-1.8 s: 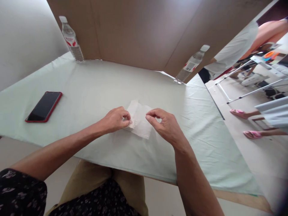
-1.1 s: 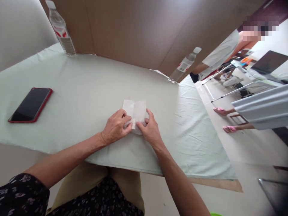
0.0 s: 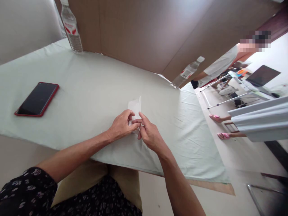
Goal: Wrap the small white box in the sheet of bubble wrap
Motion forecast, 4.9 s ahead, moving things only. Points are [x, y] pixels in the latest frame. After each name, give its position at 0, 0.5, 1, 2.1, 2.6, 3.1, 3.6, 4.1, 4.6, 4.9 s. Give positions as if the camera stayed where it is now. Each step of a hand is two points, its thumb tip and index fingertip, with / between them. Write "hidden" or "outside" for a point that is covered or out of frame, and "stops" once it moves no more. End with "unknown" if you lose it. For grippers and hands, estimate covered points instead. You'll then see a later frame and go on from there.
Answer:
sheet of bubble wrap: [135, 113] [135, 115] [135, 115] [136, 117] [132, 129] [135, 119] [134, 120] [132, 122] stops
left hand: [135, 123]/[133, 117] [133, 125]/[136, 115] [133, 125]/[138, 120] [133, 123]/[131, 112] [127, 128]/[133, 122] [131, 124]/[135, 116] [134, 124]/[135, 118] [135, 123]/[135, 117] [135, 122]/[136, 118] [134, 117]/[134, 119]
right hand: [141, 127]/[135, 112] [144, 117]/[145, 108] [141, 114]/[141, 106] [138, 113]/[137, 113] [135, 134]/[134, 125] [138, 116]/[136, 116] [137, 123]/[135, 117] [136, 123]/[133, 116] [137, 114]/[135, 114] [137, 117]/[136, 117]

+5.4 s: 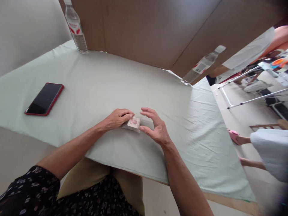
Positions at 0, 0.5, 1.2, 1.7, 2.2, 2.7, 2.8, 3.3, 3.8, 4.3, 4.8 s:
sheet of bubble wrap: [134, 123] [135, 121] [136, 120] [134, 118] [136, 117] [136, 115] [137, 116] [138, 115] [138, 113] [137, 122] [135, 124]
left hand: [134, 115]/[134, 118] [130, 125]/[136, 107] [132, 128]/[130, 112] [132, 125]/[131, 115] [133, 123]/[134, 104] [132, 115]/[133, 111] [132, 114]/[133, 111] [133, 117]/[128, 116] [115, 108]/[117, 105] [128, 111]/[131, 114] [128, 128]/[134, 109]
right hand: [139, 127]/[138, 114] [137, 126]/[141, 107] [143, 120]/[142, 117] [140, 116]/[138, 118] [145, 97]/[143, 99] [159, 92]/[156, 95] [148, 103]/[150, 109] [148, 115]/[150, 120] [158, 110]/[160, 110] [143, 139]/[138, 141] [135, 126]/[135, 115]

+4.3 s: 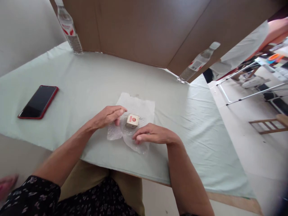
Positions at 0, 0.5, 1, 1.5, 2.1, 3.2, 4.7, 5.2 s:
sheet of bubble wrap: [133, 122] [132, 124] [132, 121] [133, 121] [133, 120] [132, 119] [134, 108] [134, 111]
small white box with red logo: [132, 121] [133, 121] [169, 117] [172, 117] [160, 111] [134, 118] [133, 119] [131, 122]
left hand: [124, 111]/[127, 114] [125, 129]/[130, 109] [126, 127]/[129, 108] [123, 133]/[127, 111] [124, 128]/[128, 108] [121, 126]/[127, 109] [129, 117]/[127, 117] [128, 119]/[127, 119]
right hand: [138, 139]/[135, 142] [132, 127]/[131, 115] [164, 113]/[169, 101] [142, 131]/[141, 116] [158, 115]/[160, 106] [134, 123]/[132, 110] [138, 115]/[138, 117] [136, 119]/[137, 121]

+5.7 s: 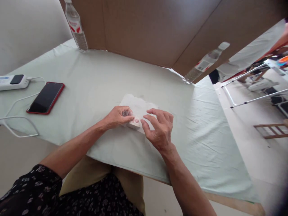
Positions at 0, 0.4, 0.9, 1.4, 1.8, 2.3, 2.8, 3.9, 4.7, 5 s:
sheet of bubble wrap: [137, 110] [139, 109] [136, 110] [137, 110] [140, 110] [144, 111] [145, 119] [143, 115] stops
left hand: [134, 118]/[131, 118] [130, 118]/[130, 117] [120, 115]/[117, 108] [121, 117]/[116, 116] [131, 114]/[128, 113] [137, 115]/[133, 118] [136, 122]/[137, 122] [137, 125]/[139, 124] [135, 124]/[136, 120] [135, 124]/[137, 120]
right hand: [142, 119]/[143, 118] [134, 125]/[133, 121] [133, 125]/[131, 121] [133, 125]/[131, 121] [135, 123]/[132, 121] [135, 129]/[133, 124] [159, 123]/[160, 122] [143, 120]/[153, 108] [145, 123]/[146, 108] [143, 114]/[147, 108]

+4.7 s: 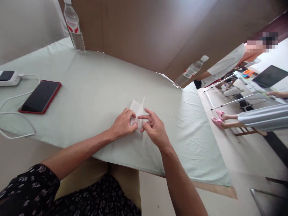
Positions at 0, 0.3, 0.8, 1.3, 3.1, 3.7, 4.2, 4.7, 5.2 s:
sheet of bubble wrap: [138, 114] [139, 114] [140, 112] [138, 121] stops
left hand: [134, 123]/[135, 119] [134, 123]/[135, 119] [135, 123]/[140, 120] [138, 125]/[138, 109] [138, 126]/[142, 117] [138, 126]/[142, 115] [137, 124]/[135, 118] [137, 127]/[139, 121] [137, 127]/[139, 122]
right hand: [144, 122]/[144, 108] [141, 114]/[144, 108] [138, 112]/[140, 111] [140, 123]/[137, 122] [142, 119]/[135, 123] [147, 117]/[142, 118] [147, 118]/[144, 121] [143, 120]/[139, 122] [147, 117]/[142, 117]

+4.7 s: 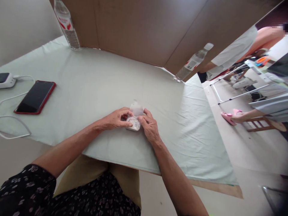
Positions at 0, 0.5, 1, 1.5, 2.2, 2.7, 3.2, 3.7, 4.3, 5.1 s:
sheet of bubble wrap: [135, 118] [135, 119] [134, 119] [133, 121] [133, 122] [129, 117] stops
small white box with red logo: [133, 124] [134, 123] [133, 122] [133, 126] [133, 126] [129, 118] [129, 115] stops
left hand: [132, 125]/[135, 118] [132, 125]/[135, 120] [133, 122]/[134, 118] [135, 124]/[134, 104] [134, 123]/[135, 108] [129, 112]/[131, 112] [127, 110]/[129, 110] [125, 119]/[129, 101] [121, 117]/[126, 98] [125, 120]/[131, 102]
right hand: [139, 117]/[135, 120] [143, 114]/[138, 114] [133, 127]/[136, 116] [136, 122]/[143, 109] [138, 111]/[139, 105] [134, 112]/[132, 113] [135, 119]/[132, 114] [130, 121]/[135, 102] [139, 114]/[139, 107] [134, 115]/[133, 110]

